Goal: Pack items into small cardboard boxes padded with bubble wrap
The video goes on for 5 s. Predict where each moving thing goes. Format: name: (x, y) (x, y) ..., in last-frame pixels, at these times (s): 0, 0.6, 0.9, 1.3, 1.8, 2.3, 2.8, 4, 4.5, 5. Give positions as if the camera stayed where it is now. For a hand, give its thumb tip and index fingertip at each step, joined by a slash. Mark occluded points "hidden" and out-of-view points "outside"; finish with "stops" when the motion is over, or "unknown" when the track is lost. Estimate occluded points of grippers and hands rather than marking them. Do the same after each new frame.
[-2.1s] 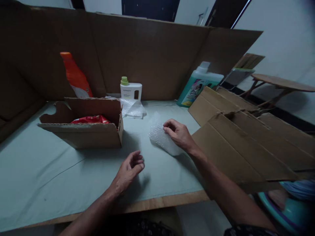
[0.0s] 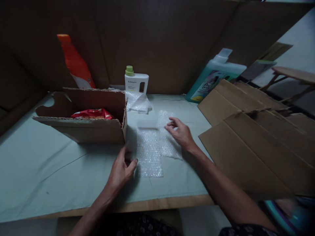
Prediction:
bubble wrap sheet: (149, 152) (152, 151) (152, 157) (151, 169) (150, 174) (148, 172) (150, 170) (146, 153) (146, 157) (146, 160)
bubble wrap sheet: (170, 136) (175, 123) (162, 110) (155, 136) (149, 140) (149, 144) (151, 143) (146, 140) (145, 147) (145, 154)
left hand: (137, 158)/(130, 143) (141, 176)/(147, 176) (141, 182)/(147, 180) (141, 185)/(146, 180) (142, 185)/(142, 180) (138, 185)/(140, 171) (139, 183)/(143, 169) (140, 161)/(142, 152) (139, 167)/(144, 157) (140, 168)/(143, 157)
right hand: (165, 127)/(166, 120) (183, 123)/(181, 127) (167, 121)/(161, 121) (154, 151)/(148, 153) (155, 164)/(147, 162) (153, 185)/(148, 168) (159, 171)/(152, 170) (156, 173)/(151, 165) (157, 169)/(152, 162) (155, 169)/(150, 162)

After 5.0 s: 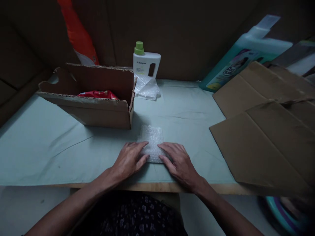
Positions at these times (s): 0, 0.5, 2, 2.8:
small cardboard box with red snack bag: (94, 101) (94, 101) (97, 101) (107, 100)
bubble wrap sheet: (152, 147) (150, 142) hidden (125, 93)
bubble wrap sheet: (152, 141) (150, 142) hidden (125, 93)
left hand: (146, 154)/(149, 144) (144, 149)/(141, 139) (88, 107)/(94, 105) (81, 112)/(76, 98)
right hand: (161, 156)/(156, 149) (157, 145)/(155, 140) (120, 97)/(120, 97) (128, 115)/(133, 105)

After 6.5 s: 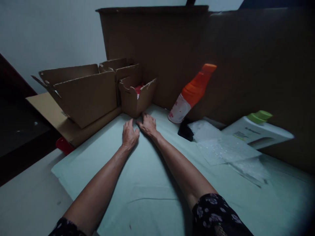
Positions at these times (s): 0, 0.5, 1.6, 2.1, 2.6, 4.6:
bubble wrap sheets: (229, 149) (229, 149) (229, 149) (229, 149) (229, 149) outside
left hand: (135, 129)/(133, 119) (140, 131)/(138, 127) outside outside outside (186, 214)/(172, 193)
right hand: (137, 120)/(141, 115) outside/(182, 206) unknown

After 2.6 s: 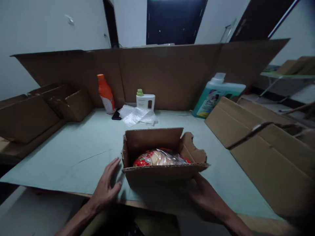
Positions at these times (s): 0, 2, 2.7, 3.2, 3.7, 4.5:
small cardboard box with clear cracker bag: (161, 162) (116, 131) (121, 125) (131, 115) stops
bubble wrap sheets: (134, 117) (169, 109) (161, 134) (162, 139) (153, 147) (148, 161)
left hand: (120, 176)/(121, 159) (108, 147)/(105, 145) (111, 143)/(108, 142) (121, 134)/(119, 128) (125, 160)/(124, 145) (133, 178)/(143, 175)
right hand: (181, 181)/(178, 164) (169, 102)/(168, 106) (140, 145)/(142, 135) (156, 135)/(154, 129) (159, 158)/(152, 156) (162, 152)/(157, 148)

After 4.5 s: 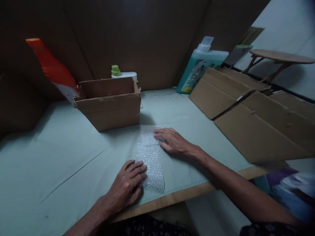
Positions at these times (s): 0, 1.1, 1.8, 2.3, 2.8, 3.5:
bubble wrap sheets: (150, 159) (151, 152) (151, 152) (150, 162) (151, 159) (152, 174)
left hand: (137, 184)/(148, 177) (141, 179)/(148, 170) (140, 167)/(139, 150) (137, 182)/(143, 175) (142, 187)/(146, 173) (137, 186)/(145, 176)
right hand: (160, 142)/(153, 138) (164, 160)/(158, 146) (159, 185)/(155, 174) (165, 183)/(159, 176) (162, 183)/(154, 177) (162, 183)/(155, 177)

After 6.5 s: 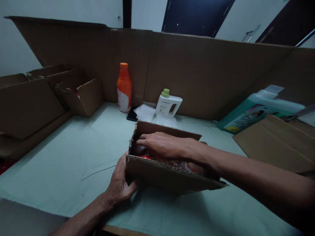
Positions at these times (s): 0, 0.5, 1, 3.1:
small cardboard box with clear cracker bag: (167, 164) (165, 162) (175, 173) (39, 121)
bubble wrap sheets: (161, 170) (145, 150) (145, 150) hidden
left hand: (136, 177)/(132, 154) (131, 177)/(127, 159) (144, 186)/(138, 168) (58, 147)/(10, 141)
right hand: (144, 148)/(136, 150) (190, 192)/(190, 169) (203, 203)/(198, 179) (76, 170)/(71, 152)

